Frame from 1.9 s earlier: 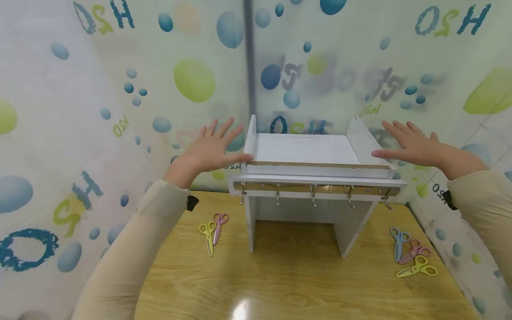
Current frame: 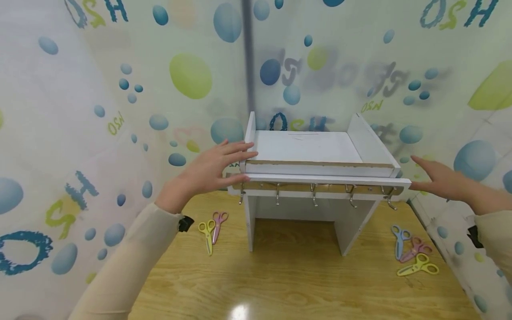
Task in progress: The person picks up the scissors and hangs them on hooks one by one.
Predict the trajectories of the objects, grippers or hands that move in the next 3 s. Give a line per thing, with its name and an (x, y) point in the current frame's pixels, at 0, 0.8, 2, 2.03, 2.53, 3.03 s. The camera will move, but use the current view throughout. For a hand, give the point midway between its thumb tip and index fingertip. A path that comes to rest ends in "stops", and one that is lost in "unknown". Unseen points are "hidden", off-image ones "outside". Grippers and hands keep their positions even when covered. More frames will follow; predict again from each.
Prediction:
right hand: (406, 170) (403, 199) (404, 232) (404, 233) (407, 240) (409, 250)

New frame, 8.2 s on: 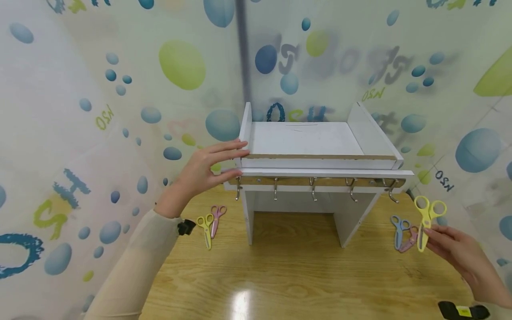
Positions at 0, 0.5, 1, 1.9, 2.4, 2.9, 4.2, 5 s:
yellow scissors: (426, 220) (427, 206) (432, 204) (393, 220) (384, 221) (384, 218) (383, 214) (382, 213)
right hand: (422, 229) (423, 219) (424, 218) (394, 232) (385, 232) stops

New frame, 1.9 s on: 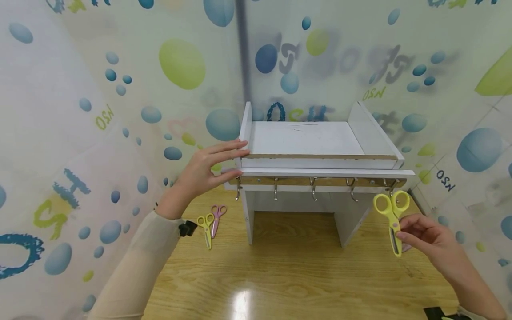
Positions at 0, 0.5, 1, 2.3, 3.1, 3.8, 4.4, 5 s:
yellow scissors: (394, 220) (385, 221) (384, 218) (384, 214) (383, 213) stops
right hand: (395, 232) (386, 232) (382, 229) (383, 230) (383, 230) (382, 234) (386, 234) (394, 231)

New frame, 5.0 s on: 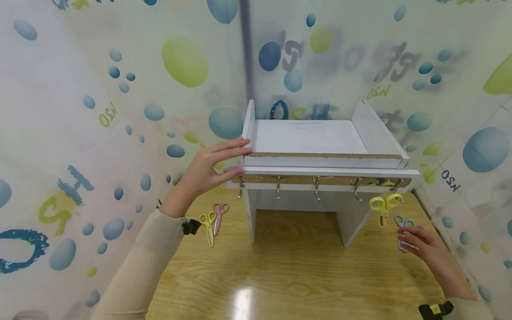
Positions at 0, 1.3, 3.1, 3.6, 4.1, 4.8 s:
pink scissors: (412, 245) (412, 245) (428, 242) (447, 211) (450, 198) (454, 178)
right hand: (398, 231) (416, 244) (412, 245) (430, 219) unknown

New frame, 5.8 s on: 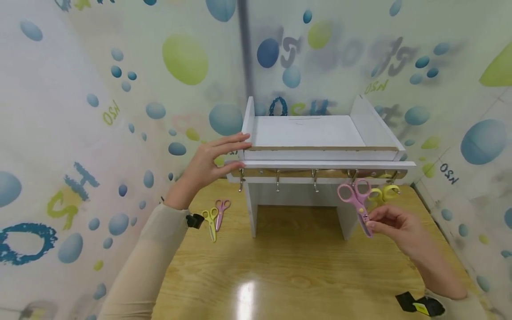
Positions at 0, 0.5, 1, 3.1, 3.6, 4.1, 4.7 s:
pink scissors: (358, 204) (352, 209) (343, 203) (346, 199) stops
right hand: (363, 222) (356, 226) (345, 227) (400, 235) (397, 241) stops

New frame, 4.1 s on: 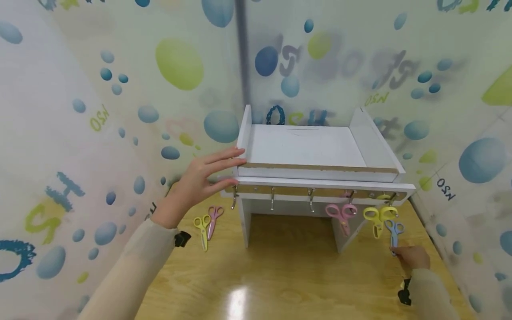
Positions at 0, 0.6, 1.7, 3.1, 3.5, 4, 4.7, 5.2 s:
blue scissors: (394, 235) (394, 236) (438, 207) (314, 227) (307, 220) stops
left hand: (238, 172) (238, 174) (236, 169) (238, 169) (237, 170) (238, 170) (195, 183) (190, 217)
right hand: (393, 254) (391, 254) (430, 222) (323, 248) (322, 242) (364, 207) (376, 176) (376, 176)

